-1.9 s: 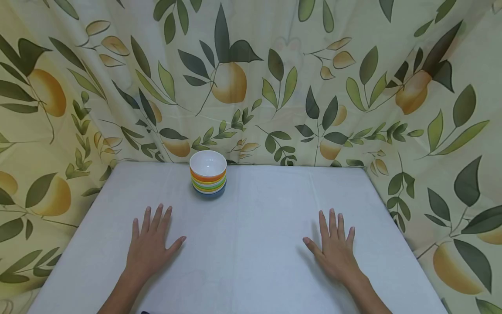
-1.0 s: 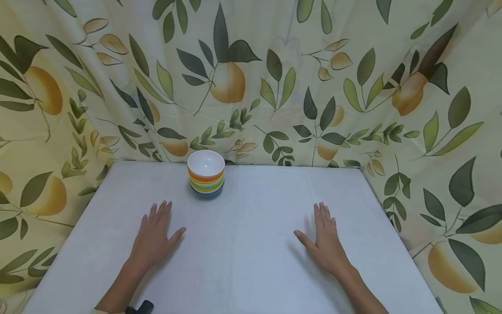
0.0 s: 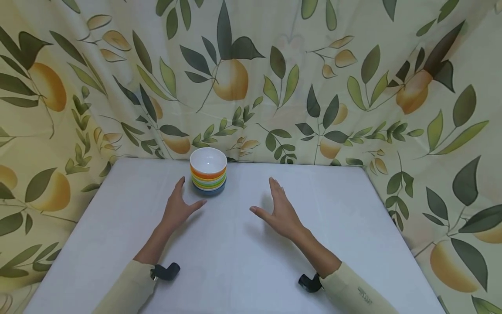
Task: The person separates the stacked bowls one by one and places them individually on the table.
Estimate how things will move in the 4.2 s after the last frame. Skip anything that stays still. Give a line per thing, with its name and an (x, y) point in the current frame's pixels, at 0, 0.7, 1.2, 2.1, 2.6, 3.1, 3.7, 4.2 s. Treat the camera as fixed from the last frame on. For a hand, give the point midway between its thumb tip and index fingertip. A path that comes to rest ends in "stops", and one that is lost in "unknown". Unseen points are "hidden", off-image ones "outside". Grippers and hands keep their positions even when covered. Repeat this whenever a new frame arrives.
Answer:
white bowl: (208, 160) (208, 160) (208, 160) (208, 160) (208, 160) (209, 160) (210, 155) (220, 149)
left hand: (203, 188) (209, 181) (211, 181) stops
right hand: (270, 192) (253, 175) (243, 165) (223, 163) (220, 164) (219, 161) (219, 156) (232, 149)

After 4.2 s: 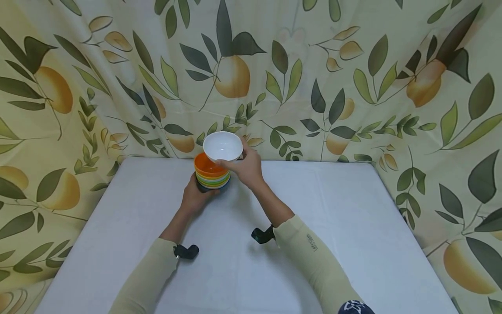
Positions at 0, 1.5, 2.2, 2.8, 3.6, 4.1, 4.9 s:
white bowl: (223, 147) (248, 166) (248, 174) (247, 177) (241, 182) stops
right hand: (235, 147) (260, 166) (261, 176) (263, 177) (243, 160) (230, 158) (222, 160)

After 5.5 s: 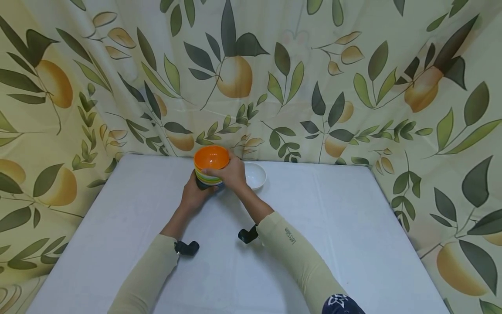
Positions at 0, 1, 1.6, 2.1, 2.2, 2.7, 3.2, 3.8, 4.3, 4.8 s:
orange bowl: (212, 158) (224, 151) (239, 153) (253, 158) (256, 159) (268, 164) (279, 167) (284, 172) (284, 176) (285, 177)
right hand: (221, 158) (236, 150) (251, 153) (263, 157) (266, 157) (279, 163) (289, 166) (293, 172) (295, 176) (299, 178)

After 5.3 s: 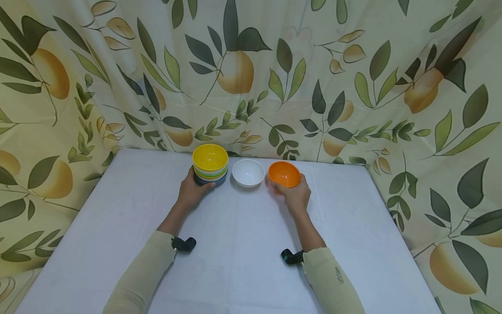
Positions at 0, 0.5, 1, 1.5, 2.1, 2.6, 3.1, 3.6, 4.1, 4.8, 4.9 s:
right hand: (293, 178) (300, 175) (291, 166) (272, 159) (248, 158) (236, 158) (230, 161) (221, 161) (221, 158) (222, 153) (222, 153)

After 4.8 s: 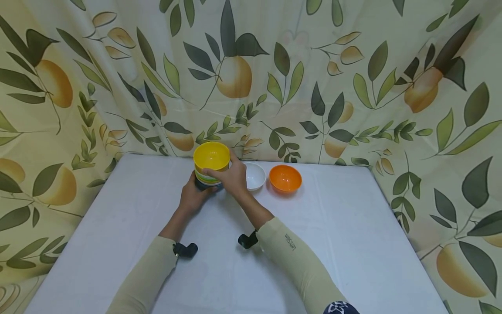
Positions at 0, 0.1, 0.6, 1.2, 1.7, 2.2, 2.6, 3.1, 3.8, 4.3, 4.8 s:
yellow bowl: (212, 157) (212, 156) (216, 156) (231, 158) (246, 157) (260, 160) (274, 162) (290, 164) (314, 170) (322, 178) (322, 182)
right hand: (222, 157) (223, 156) (228, 156) (243, 157) (257, 158) (272, 160) (285, 163) (299, 165) (323, 171) (331, 177) (332, 181)

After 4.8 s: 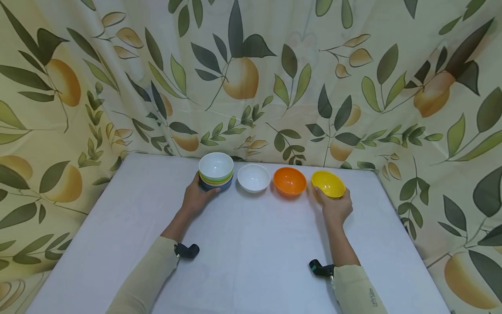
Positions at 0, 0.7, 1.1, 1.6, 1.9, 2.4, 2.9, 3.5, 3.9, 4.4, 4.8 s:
right hand: (338, 185) (337, 187) (339, 187) (338, 178) (319, 170) (280, 167) (255, 167) (239, 166) (232, 169) (227, 168) (227, 168)

